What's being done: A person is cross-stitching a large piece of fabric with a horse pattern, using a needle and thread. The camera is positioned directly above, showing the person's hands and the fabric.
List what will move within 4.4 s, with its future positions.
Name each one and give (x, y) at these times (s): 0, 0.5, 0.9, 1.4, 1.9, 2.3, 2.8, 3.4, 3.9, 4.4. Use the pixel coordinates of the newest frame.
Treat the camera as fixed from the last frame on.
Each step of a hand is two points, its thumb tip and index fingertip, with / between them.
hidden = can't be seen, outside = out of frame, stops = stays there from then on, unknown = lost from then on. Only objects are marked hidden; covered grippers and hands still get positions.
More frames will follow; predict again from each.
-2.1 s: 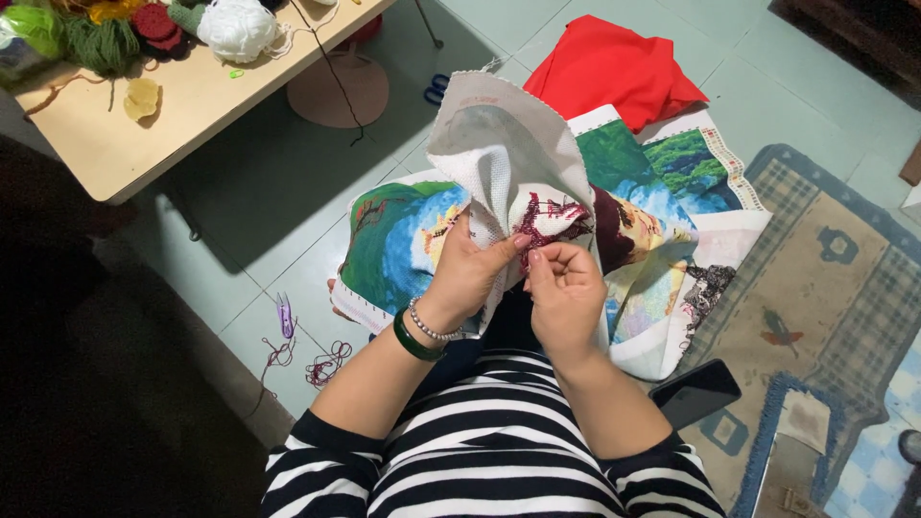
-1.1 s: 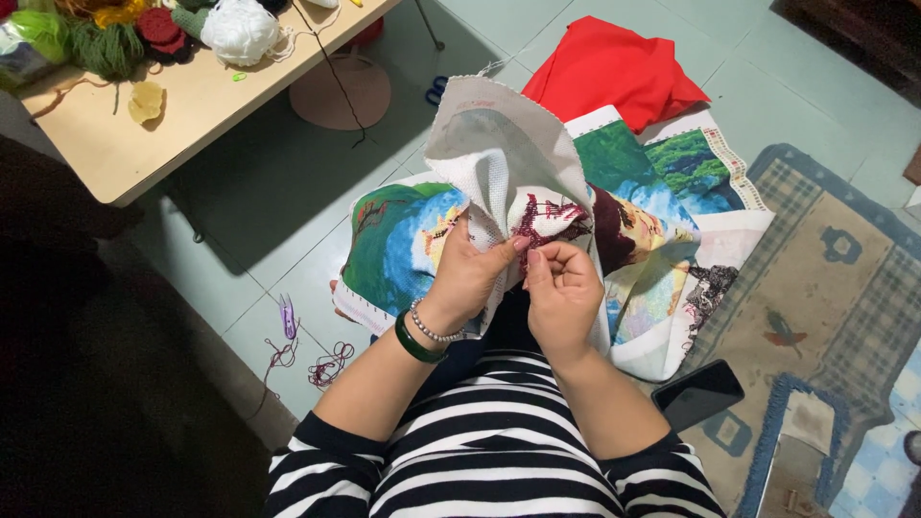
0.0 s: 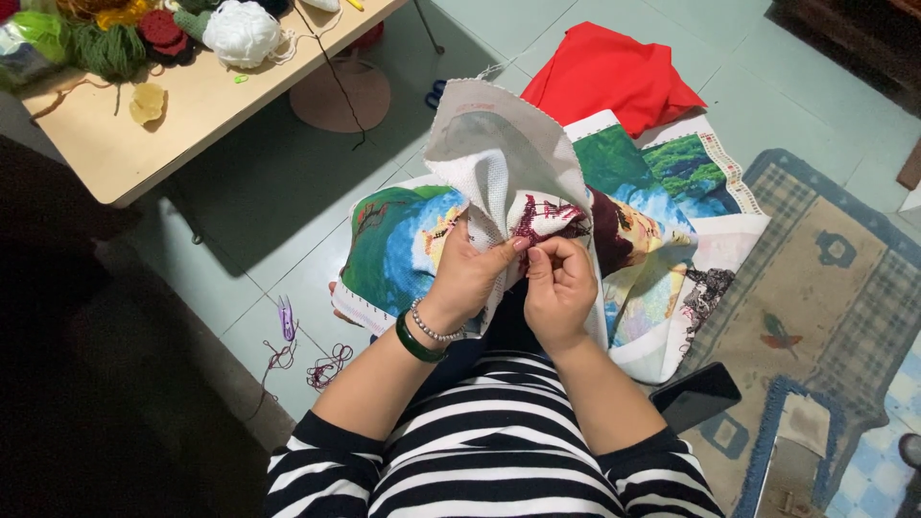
horse-pattern cross-stitch fabric: (545, 230) (545, 231) (545, 230) (542, 224) (533, 227) (539, 227) (537, 229) (571, 215) (588, 210) (581, 213)
sewing needle with short thread: (530, 246) (531, 242) (534, 239) (540, 236) (540, 220) (558, 212) (571, 212) (555, 233) hidden hidden
left hand: (531, 240)/(517, 206) (529, 240)/(515, 203) (529, 241)/(507, 200) (519, 235)/(498, 194) (543, 261)/(515, 193) (535, 258)/(517, 194) (539, 254)/(523, 201) (527, 223)/(542, 195) (547, 254)/(554, 212) (546, 249)/(558, 169)
right hand: (537, 243)/(541, 246) (537, 241)/(540, 244) (539, 239)/(539, 244) (528, 249)/(555, 224) (546, 221)/(544, 220) (572, 205)/(571, 206) (587, 196)/(585, 211) (575, 224)/(574, 228) (566, 242)/(569, 236) (569, 245)/(571, 248)

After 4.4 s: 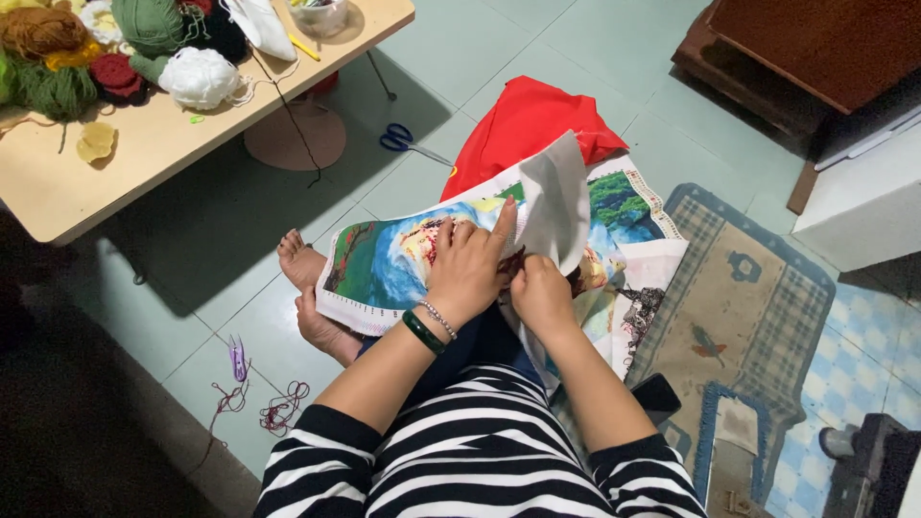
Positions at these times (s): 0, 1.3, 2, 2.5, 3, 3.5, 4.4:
horse-pattern cross-stitch fabric: (532, 242) (492, 246) stops
sewing needle with short thread: hidden (494, 255) (475, 251) stops
left hand: (503, 276)/(510, 202) (444, 245)/(412, 183) (468, 258)/(470, 255) stops
right hand: (524, 272)/(525, 275) (494, 258)/(495, 257) (485, 253)/(483, 247) (486, 251)/(486, 244) (484, 249)/(488, 243) (487, 251)/(491, 244) (482, 247)/(487, 240)

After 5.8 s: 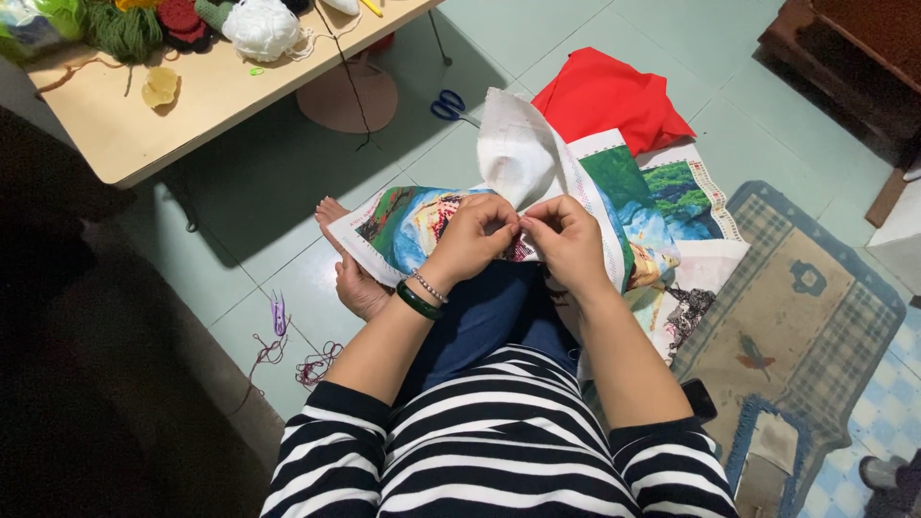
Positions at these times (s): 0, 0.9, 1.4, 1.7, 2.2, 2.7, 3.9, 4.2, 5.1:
horse-pattern cross-stitch fabric: (540, 210) (545, 210) (545, 211) (549, 211) (549, 208) (550, 209) (541, 215) (512, 204) (501, 225)
left hand: (517, 229)/(516, 226) (517, 230)/(515, 230) (521, 239)/(518, 240) (515, 226)/(511, 231) (523, 225)/(523, 227) (524, 242)/(526, 230) (519, 242)/(516, 242) (454, 273)/(456, 252) (278, 343)/(277, 331)
right hand: (523, 219)/(531, 212) (523, 232)/(531, 228) (536, 227)/(539, 231) (525, 221)/(532, 224) (528, 232)/(523, 225) (530, 234)/(528, 228) (528, 242)/(528, 241) (532, 251)/(537, 254) (516, 219)/(510, 212)

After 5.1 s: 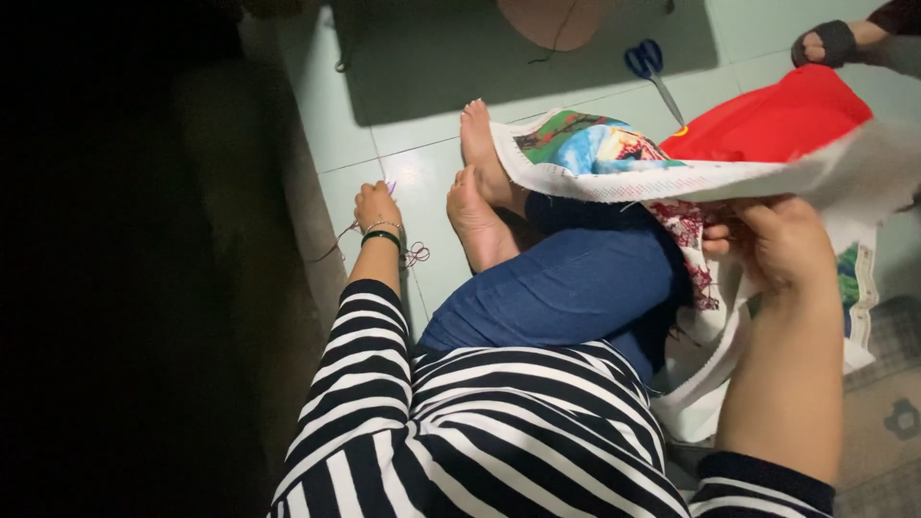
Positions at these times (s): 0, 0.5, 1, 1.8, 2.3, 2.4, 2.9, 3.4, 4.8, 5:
horse-pattern cross-stitch fabric: (705, 201) (809, 225) (830, 265) (839, 293) (828, 297) (830, 297) (870, 240) (786, 227) stops
purple thread snips: (390, 190) (412, 169) (734, 233) (773, 215) (763, 217) (765, 216) (466, 143) (435, 197) (458, 220) (458, 220)
sewing needle with short thread: hidden hidden hidden (768, 201) (759, 201) (761, 201) (782, 216) (692, 257) (669, 282) (656, 278)
left hand: (380, 202)/(383, 190) (398, 179)/(402, 175) (700, 240)/(709, 219) (736, 219)/(722, 203) (726, 212)/(726, 199) (727, 215)/(727, 200) (457, 153)/(454, 147) (432, 202)/(422, 203) (293, 229)/(250, 166) (310, 243)/(310, 235)
right hand: (728, 202)/(718, 192) (759, 182)/(739, 185) (778, 177)/(758, 184) (786, 180)/(785, 192) (771, 180)/(769, 189) (775, 181)/(769, 190) (808, 210)/(804, 212) (696, 262)/(701, 262) (682, 276)/(669, 296) (669, 276)/(669, 278)

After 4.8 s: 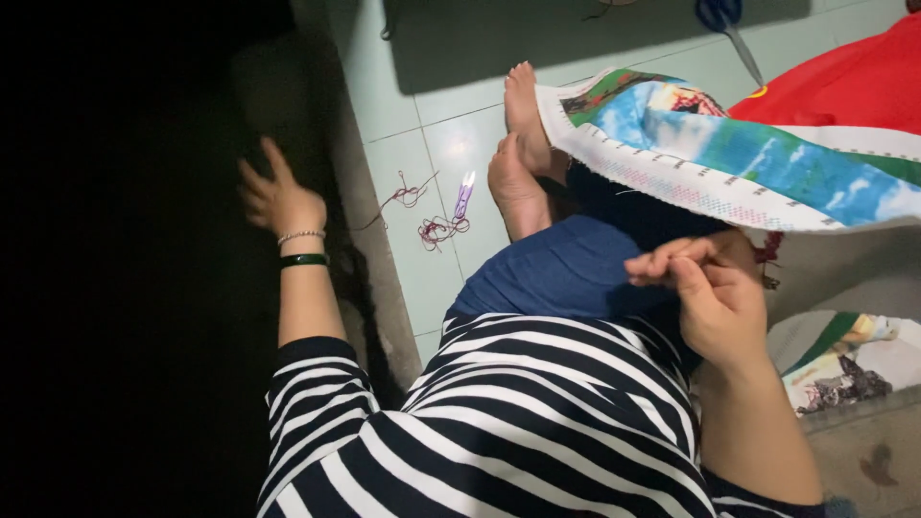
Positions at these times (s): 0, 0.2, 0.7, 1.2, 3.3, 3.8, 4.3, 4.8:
horse-pattern cross-stitch fabric: (763, 194) (763, 194) (763, 194) (763, 194) (742, 275) (744, 265) stops
long dark red thread strand: (406, 196) (406, 196) (406, 202) (449, 166) hidden hidden (791, 242) (742, 194)
left hand: (307, 202)/(264, 140) (326, 216)/(327, 208) (420, 191)/(418, 193) (451, 147)/(450, 150) (474, 237)/(512, 254) (350, 181)/(345, 149) unknown
right hand: (679, 255)/(664, 276) (671, 255)/(672, 257) (671, 260)/(664, 282) (672, 263)/(672, 261) unknown

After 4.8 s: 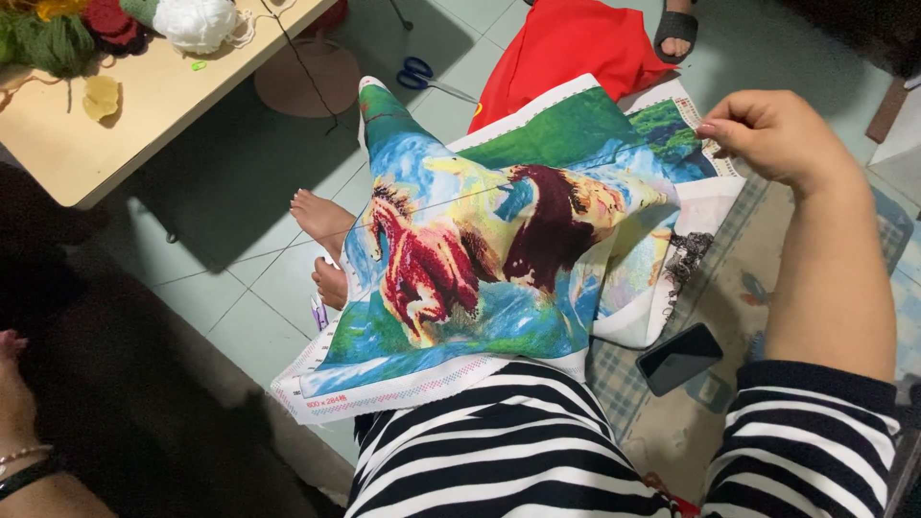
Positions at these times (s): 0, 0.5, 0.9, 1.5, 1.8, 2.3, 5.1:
long dark red thread strand: (432, 204) (477, 227) (581, 189) (594, 221) (586, 256) (552, 308) (477, 285)
left hand: outside/(21, 319) (290, 232)/(287, 192) (571, 198)/(580, 196) (559, 249)/(559, 244) (568, 270)/(578, 259) (467, 313)/(481, 310) (144, 284)/(147, 281)
right hand: (699, 128)/(709, 145) (646, 161)/(635, 165) (601, 199)/(594, 194) (626, 237)/(614, 219) (570, 268)/(560, 261) (639, 287)/(628, 297) (561, 289)/(552, 290)

